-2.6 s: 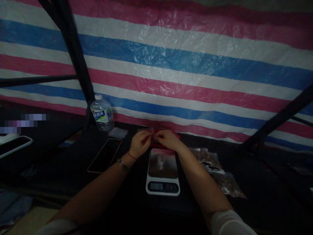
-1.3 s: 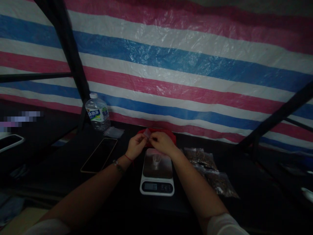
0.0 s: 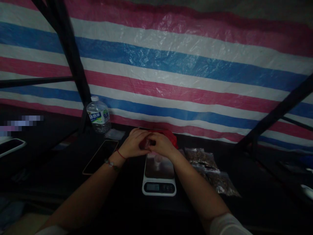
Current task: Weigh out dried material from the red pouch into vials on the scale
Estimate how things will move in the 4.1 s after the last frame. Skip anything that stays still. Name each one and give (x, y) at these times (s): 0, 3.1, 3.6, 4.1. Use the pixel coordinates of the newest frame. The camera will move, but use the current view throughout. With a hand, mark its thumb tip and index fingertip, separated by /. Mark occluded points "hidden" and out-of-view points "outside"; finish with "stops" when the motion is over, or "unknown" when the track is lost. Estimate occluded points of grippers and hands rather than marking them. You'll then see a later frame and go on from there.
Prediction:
small clear zip bag: (147, 143) (140, 160) stops
small clear vial: (158, 162) (152, 140) stops
left hand: (150, 152)/(152, 134) (153, 141)/(155, 136) (153, 144)/(153, 142) (154, 142)/(154, 138)
right hand: (147, 146)/(145, 142) (157, 146)/(154, 145) (154, 141)/(150, 139) (154, 137)/(151, 137)

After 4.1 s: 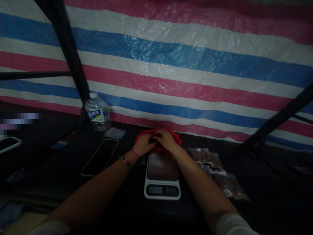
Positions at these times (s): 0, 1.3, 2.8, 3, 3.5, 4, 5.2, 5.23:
left hand: (156, 142)/(156, 138) (151, 139)/(151, 135) (156, 142)/(155, 139) (154, 140)/(155, 134) (149, 136)/(149, 131) (152, 139)/(153, 132) (157, 143)/(157, 137) (157, 143)/(157, 137)
right hand: (156, 136)/(153, 136) (160, 147)/(156, 146) (156, 137)/(152, 137) (161, 135)/(155, 135) (152, 146)/(149, 146) (161, 146)/(159, 144) (157, 139)/(153, 137) (157, 139)/(152, 137)

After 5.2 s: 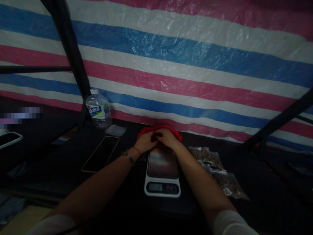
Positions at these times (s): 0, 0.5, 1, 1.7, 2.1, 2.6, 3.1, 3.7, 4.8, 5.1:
small clear vial: (154, 138) (153, 137) (152, 136) (153, 137) (153, 137) (153, 137) (154, 138) (153, 137) (164, 158) (164, 158)
left hand: (158, 141)/(157, 135) (157, 140)/(157, 136) (156, 136)/(157, 131) (155, 138)/(156, 133) (155, 138)/(155, 135) (155, 139)/(157, 134) (158, 141)/(158, 137) (156, 139)/(157, 136) (149, 134)/(144, 134) (153, 123)/(151, 122)
right hand: (157, 137)/(153, 135) (161, 132)/(156, 132) (159, 144)/(157, 142) (162, 143)/(160, 144) (162, 145)/(159, 144) (163, 143)/(161, 144) (160, 136)/(157, 134) (160, 134)/(153, 134) (168, 138)/(168, 129) (171, 127)/(168, 125)

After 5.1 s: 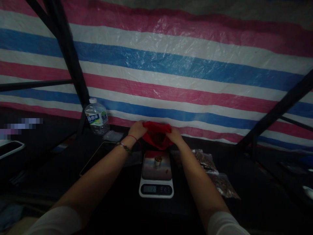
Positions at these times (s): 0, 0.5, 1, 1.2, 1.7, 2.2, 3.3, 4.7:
small clear zip bag: (134, 158) (134, 158) (134, 158) (134, 158) (134, 158) (134, 158) (134, 158) (152, 140)
left hand: (148, 128)/(147, 127) (145, 129)/(144, 126) (149, 136)/(142, 127) (159, 142)/(159, 141) (170, 174)/(168, 174) (161, 154)/(165, 150) (147, 144)/(149, 143) (158, 146)/(156, 134)
right hand: (165, 131)/(163, 129) (166, 132)/(163, 128) (165, 138)/(166, 129) (172, 133)/(173, 128) (174, 136)/(173, 136) (173, 136)/(172, 137) (173, 138)/(171, 137) (157, 139)/(156, 145)

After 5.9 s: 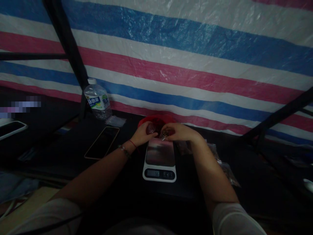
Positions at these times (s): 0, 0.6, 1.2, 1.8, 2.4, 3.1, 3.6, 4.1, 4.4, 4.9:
small clear zip bag: (151, 129) (153, 132) (154, 133) (141, 125) (140, 125) hidden hidden hidden hidden hidden
small clear vial: (165, 134) (160, 129) (158, 129) (158, 142) (158, 145) (158, 145) (157, 141) (154, 135) stops
left hand: (158, 134)/(155, 125) (161, 138)/(158, 128) (162, 141)/(160, 128) (149, 125)/(147, 119) (149, 125)/(148, 120) (153, 141)/(154, 137) (159, 145)/(159, 141) (159, 138)/(155, 136) (159, 137)/(155, 136) (158, 141)/(157, 138)
right hand: (166, 140)/(160, 133) (160, 133)/(158, 126) (160, 132)/(155, 125) (162, 148)/(155, 140) unknown

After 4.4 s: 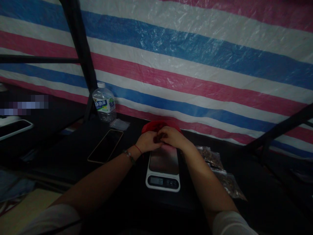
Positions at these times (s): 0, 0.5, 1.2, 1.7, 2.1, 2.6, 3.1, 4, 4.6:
left hand: (163, 143)/(159, 141) (162, 147)/(160, 143) (163, 151)/(163, 146) (162, 146)/(161, 143) (162, 145)/(159, 142) (162, 149)/(162, 145) (162, 150)/(163, 145) (162, 150)/(163, 146) (161, 147)/(162, 143)
right hand: (162, 138)/(157, 137) (164, 137)/(161, 135) (163, 136)/(161, 136) (165, 135)/(161, 134) (161, 141)/(157, 140) (165, 138)/(161, 134) (166, 138)/(163, 138) (160, 138)/(156, 137) (163, 138)/(160, 138)

